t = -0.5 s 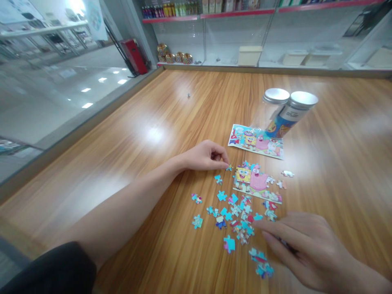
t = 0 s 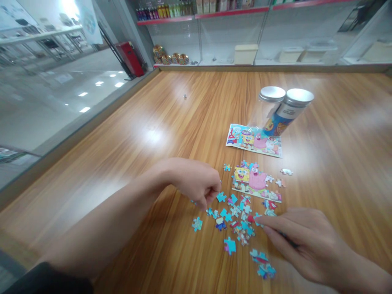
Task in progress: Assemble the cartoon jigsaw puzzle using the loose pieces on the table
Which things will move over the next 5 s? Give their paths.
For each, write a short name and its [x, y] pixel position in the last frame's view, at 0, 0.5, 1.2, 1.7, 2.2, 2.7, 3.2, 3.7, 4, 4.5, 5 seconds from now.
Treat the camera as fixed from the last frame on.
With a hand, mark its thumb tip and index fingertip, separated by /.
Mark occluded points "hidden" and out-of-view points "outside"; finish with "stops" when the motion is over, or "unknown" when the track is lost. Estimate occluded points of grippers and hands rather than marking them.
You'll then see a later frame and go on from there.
left hand: [201, 205]/[203, 206] [208, 210]/[198, 196] [215, 186]/[199, 180] [219, 174]/[214, 173] [224, 170]/[224, 167] [226, 170]/[227, 166] [228, 174]/[234, 170] [228, 173]/[233, 172] [226, 173]/[233, 173] stops
right hand: [271, 230]/[259, 223] [272, 227]/[260, 221] [272, 226]/[261, 221] [274, 220]/[265, 217] [274, 218]/[266, 214] [274, 205]/[261, 192] [275, 203]/[262, 195] [275, 202]/[263, 194] [280, 201]/[265, 194] [291, 178]/[283, 174] [289, 184]/[280, 177]

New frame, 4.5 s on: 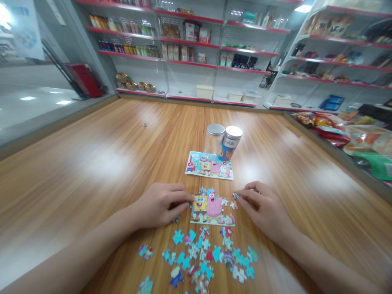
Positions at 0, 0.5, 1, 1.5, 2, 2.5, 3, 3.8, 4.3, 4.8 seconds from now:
white and pink puzzle piece: [233, 205] [233, 205] [233, 205] [233, 205] [233, 205] [233, 205] [234, 206] [229, 212] stops
left hand: [185, 204]/[195, 202] [185, 203]/[194, 202] [184, 202]/[194, 201] [185, 203]/[193, 202] [185, 203]/[193, 201] [185, 203]/[194, 201] [186, 202]/[195, 199] [191, 229]/[209, 218] stops
right hand: [242, 197]/[237, 195] [241, 205]/[234, 199] [242, 208]/[235, 203] [241, 207]/[235, 204] [241, 208]/[236, 206] [242, 208]/[238, 205] [241, 207]/[240, 209] [235, 211]/[232, 212] [235, 211]/[234, 213] [235, 212]/[232, 216]

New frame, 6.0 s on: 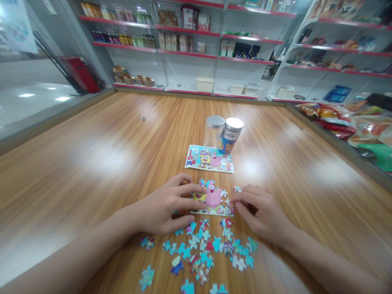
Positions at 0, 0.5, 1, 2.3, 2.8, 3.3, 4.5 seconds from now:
left hand: [192, 218]/[209, 210] [192, 219]/[209, 208] [192, 219]/[208, 209] [189, 205]/[203, 199] [171, 171]/[174, 174] [181, 195]/[186, 198] [186, 206]/[193, 211]
right hand: [238, 202]/[232, 203] [233, 210]/[232, 203] [233, 210]/[231, 203] [236, 201]/[234, 199] [243, 198]/[237, 201] [244, 202]/[237, 203] [253, 243]/[247, 241]

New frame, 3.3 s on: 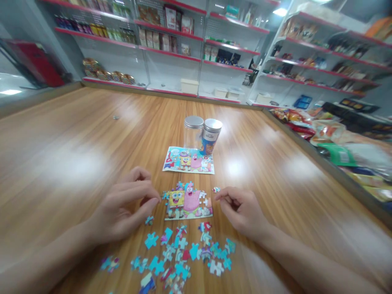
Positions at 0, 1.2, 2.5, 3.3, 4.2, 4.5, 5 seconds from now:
narrow turquoise puzzle piece: hidden hidden [188, 269] [188, 269] [187, 268] [191, 266] [202, 272]
left hand: [161, 201]/[167, 204] [167, 213]/[174, 218] [166, 192]/[156, 213] [166, 193]/[158, 215] [171, 210]/[183, 210] stops
right hand: [228, 203]/[222, 205] [236, 245]/[231, 244] [224, 231]/[220, 238] [225, 235]/[219, 239] [201, 271]/[195, 269] [200, 275]/[202, 269] [214, 261]/[210, 264]

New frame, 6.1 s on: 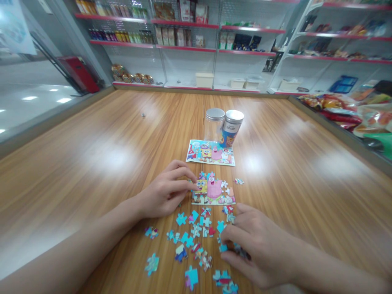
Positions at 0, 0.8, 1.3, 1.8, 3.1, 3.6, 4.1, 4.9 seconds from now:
white puzzle piece with red spot: [239, 181] [239, 181] [239, 181] [239, 181] [239, 185] [244, 188] [243, 191] [243, 191]
left hand: [187, 189]/[201, 191] [186, 186]/[201, 178] [188, 188]/[201, 180] [188, 188]/[200, 180] [188, 189]/[198, 186] [188, 190]/[199, 186] [189, 192]/[201, 188] [188, 195]/[202, 191]
right hand: [230, 252]/[232, 252] [226, 251]/[227, 242] [226, 252]/[227, 242] [225, 253]/[223, 236] [239, 187]/[247, 195] [241, 187]/[257, 203] [232, 244]/[219, 244] [234, 238]/[224, 242]

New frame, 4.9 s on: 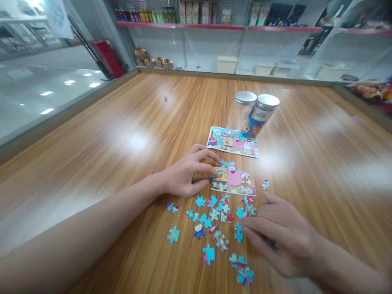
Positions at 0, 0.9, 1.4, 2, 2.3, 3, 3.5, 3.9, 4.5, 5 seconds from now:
teal puzzle piece with red stripe: [238, 261] [238, 261] [238, 261] [237, 261] [235, 256] stops
teal and dark blue puzzle piece: [246, 276] [246, 276] [246, 276] [246, 275] [246, 265] [249, 251] [247, 255] [247, 256] [249, 251] [249, 258]
right hand: [252, 228]/[242, 229] [254, 225]/[247, 231] [255, 254]/[246, 254] [250, 286]/[259, 269] [252, 273]/[252, 265] [244, 265]/[247, 253] [238, 266]/[244, 255] [250, 265]/[253, 264] [252, 258]/[262, 261] [259, 253]/[269, 262]

